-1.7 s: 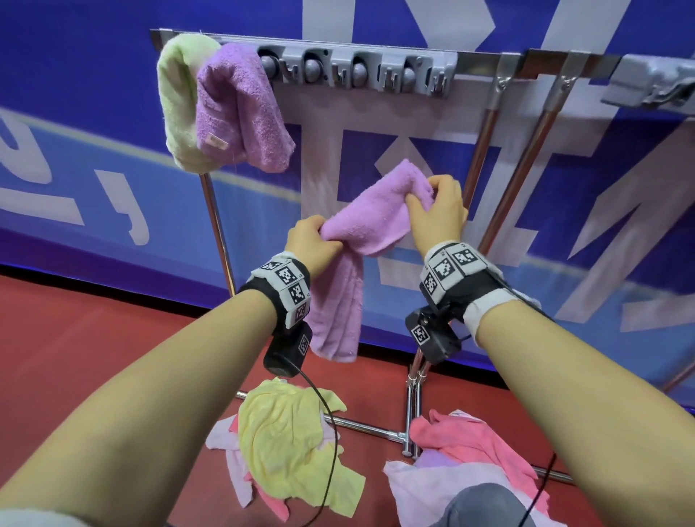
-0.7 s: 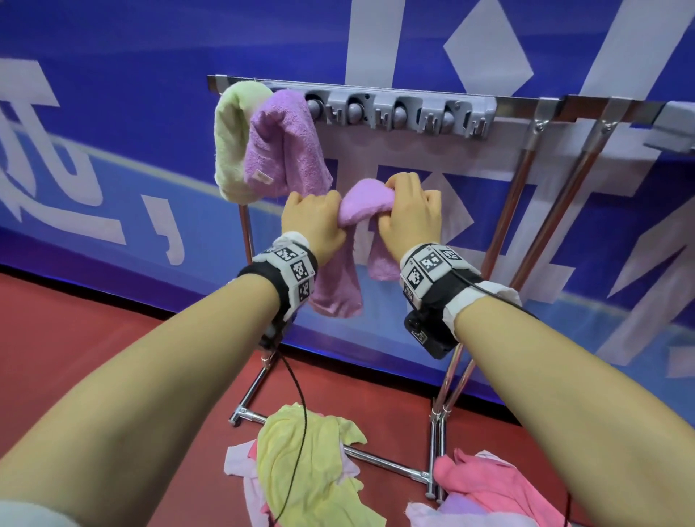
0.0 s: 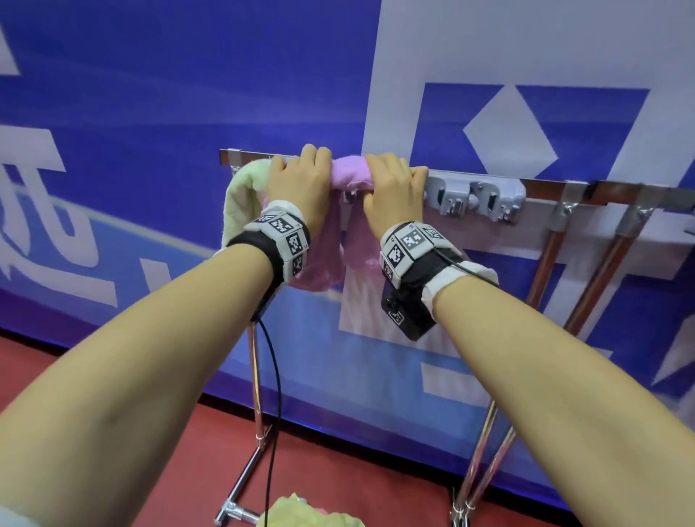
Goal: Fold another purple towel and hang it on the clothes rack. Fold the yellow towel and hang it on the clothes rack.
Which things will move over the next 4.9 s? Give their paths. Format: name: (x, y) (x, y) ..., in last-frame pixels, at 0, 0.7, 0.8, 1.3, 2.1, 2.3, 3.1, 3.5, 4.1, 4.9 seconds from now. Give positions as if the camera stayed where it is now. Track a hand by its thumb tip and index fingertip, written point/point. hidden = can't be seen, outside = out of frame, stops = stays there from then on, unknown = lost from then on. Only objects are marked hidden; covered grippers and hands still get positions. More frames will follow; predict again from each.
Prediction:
purple towel: (347, 212) (348, 230) (351, 232) (350, 227) (343, 244) stops
yellow towel: (304, 515) (304, 515) (304, 515) (304, 515) (304, 515) (304, 515) (304, 515) (309, 520) (318, 521) (374, 503)
left hand: (318, 210)/(316, 189) (328, 202)/(337, 179) (332, 190)/(340, 170) (338, 230)/(335, 188) (341, 282)/(340, 264) (348, 339)/(345, 327) (311, 499)/(312, 498) outside outside (368, 438)/(357, 420)
right hand: (376, 192)/(365, 167) (375, 221)/(368, 179) (377, 226)/(370, 181) (365, 232)/(364, 187) (385, 290)/(384, 280) (388, 339)/(381, 335) (346, 496)/(340, 498) outside/(329, 514) (341, 506)/(337, 506) (413, 436)/(401, 423)

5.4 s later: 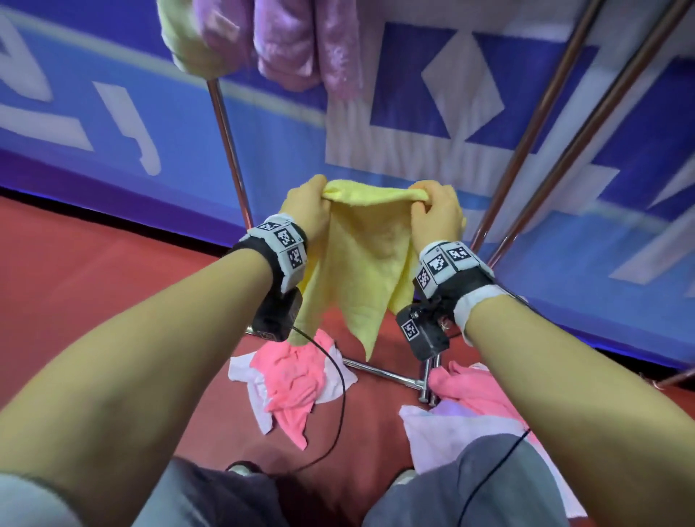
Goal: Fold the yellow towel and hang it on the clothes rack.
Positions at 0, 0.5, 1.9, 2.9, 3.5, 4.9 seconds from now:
yellow towel: (362, 255) (361, 234) (400, 225) (427, 225) (403, 223) (415, 217)
left hand: (320, 195)/(322, 199) (365, 123)/(367, 134) (345, 169)/(347, 168) (397, 173)/(383, 175) (381, 118)/(379, 134) (379, 106)/(400, 96)
right hand: (423, 203)/(409, 189) (393, 171)/(386, 200) (438, 123)/(419, 121) (491, 127)/(464, 128) (422, 159)/(422, 146) (435, 129)/(434, 134)

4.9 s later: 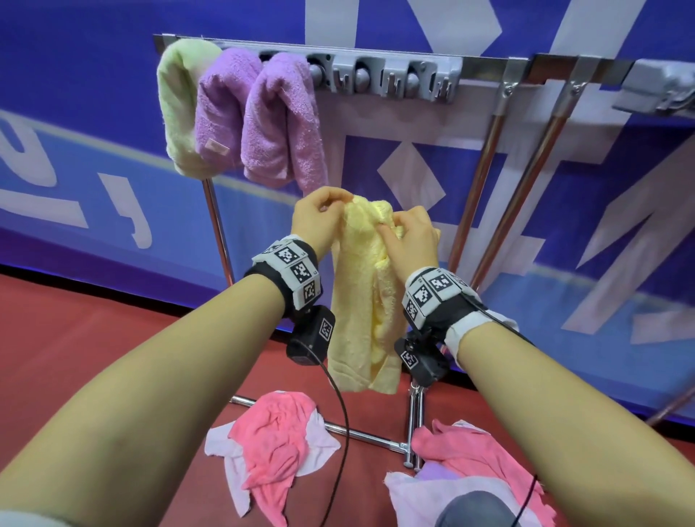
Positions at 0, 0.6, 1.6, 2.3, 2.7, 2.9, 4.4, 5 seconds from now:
yellow towel: (364, 293) (354, 288) (352, 302) (345, 291) (364, 288) (363, 286) (361, 294) (375, 285)
left hand: (337, 205)/(353, 198) (290, 211)/(297, 207) (287, 212)/(285, 206) (277, 223)/(278, 200) (277, 218)/(283, 214) (277, 214)/(283, 208) (327, 204)/(344, 206) (380, 202)/(381, 172)
right hand: (382, 220)/(383, 223) (443, 220)/(421, 211) (437, 224)/(430, 220) (460, 225)/(443, 221) (460, 225)/(445, 224) (465, 227)/(452, 225) (425, 217)/(399, 211) (389, 210)/(395, 184)

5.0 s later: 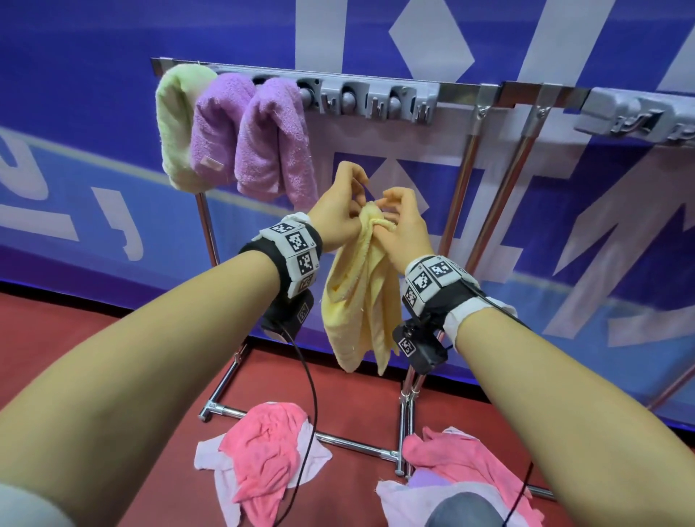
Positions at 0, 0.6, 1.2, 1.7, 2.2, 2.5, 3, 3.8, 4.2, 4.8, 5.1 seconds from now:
yellow towel: (362, 291) (359, 281) (375, 278) (353, 293) (351, 300) (342, 303) (355, 292) (347, 298) (364, 295) (341, 286) (347, 302)
left hand: (365, 214)/(365, 187) (377, 245)/(363, 217) (335, 219)/(343, 208) (328, 215)/(331, 208) (317, 222)/(328, 214) (319, 218)/(325, 216) (347, 217)/(351, 216) (351, 222)/(350, 209) (363, 238)/(359, 217) (334, 221)/(353, 213) (333, 230)/(352, 228)
right hand: (373, 222)/(379, 197) (390, 205)/(399, 214) (416, 218)/(419, 208) (390, 231)/(399, 235) (387, 240)/(385, 227) (388, 252)/(379, 241) (379, 252)/(349, 250) (369, 233)/(365, 221) (371, 213)/(376, 213) (362, 235)/(366, 229) (362, 245)/(369, 238)

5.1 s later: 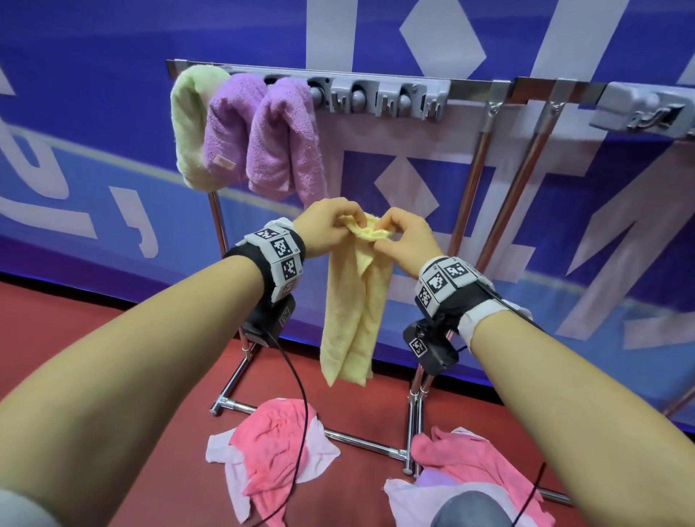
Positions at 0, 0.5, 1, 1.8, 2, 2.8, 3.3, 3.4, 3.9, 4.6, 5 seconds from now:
yellow towel: (356, 299) (377, 272) (352, 230) (358, 183) (341, 197) (335, 97) (336, 132) stops
left hand: (343, 228)/(362, 226) (383, 247)/(379, 211) (346, 199)/(347, 188) (321, 187)/(326, 168) (329, 133)/(332, 125) (309, 100)/(312, 98) (320, 107)/(323, 91) (318, 98)/(325, 83) (325, 114)/(324, 116) (320, 136)/(323, 93) (320, 149)/(319, 110)
right hand: (372, 243)/(378, 236) (396, 203)/(396, 192) (371, 230)/(378, 173) (402, 195)/(391, 163) (355, 174)/(362, 141) (363, 128)/(362, 69) (344, 128)/(356, 101) (346, 129)/(354, 101) (362, 120)/(353, 108) (353, 147)/(354, 99) (349, 149)/(360, 146)

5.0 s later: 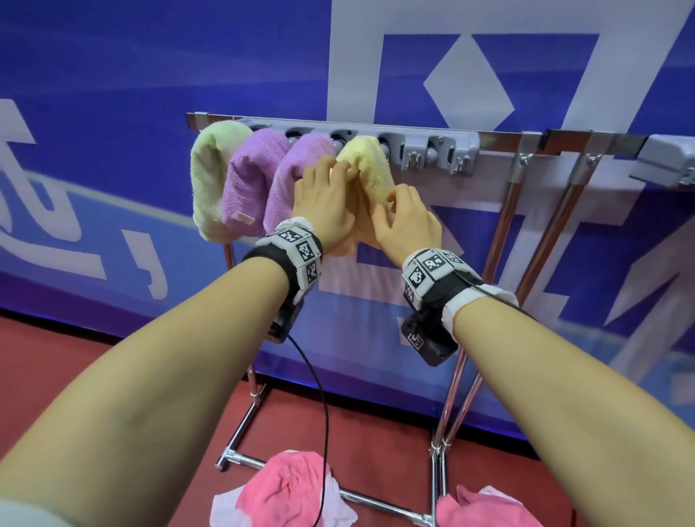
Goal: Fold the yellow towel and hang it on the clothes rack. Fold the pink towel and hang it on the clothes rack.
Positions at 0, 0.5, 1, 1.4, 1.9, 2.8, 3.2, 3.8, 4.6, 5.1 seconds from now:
yellow towel: (366, 185) (349, 227) stops
pink towel: (285, 491) (285, 491) (285, 491) (285, 491) (292, 481) (327, 422) (352, 426) (361, 431) (379, 399) (357, 413)
left hand: (346, 206)/(345, 166) (337, 314)/(338, 310) (306, 405)/(307, 406) (291, 451)/(292, 448) (297, 484)/(298, 471) (318, 398)/(316, 397) (316, 353)/(321, 336) (345, 318)/(353, 305) (356, 329)/(352, 330) (353, 307)/(357, 303)
right hand: (378, 206)/(388, 201) (376, 317)/(372, 317) (342, 404)/(337, 407) (317, 457)/(314, 459) (310, 487)/(308, 473) (349, 392)/(353, 389) (386, 369)/(375, 357) (368, 335)/(369, 335) (415, 305)/(413, 292) (373, 323)/(366, 310)

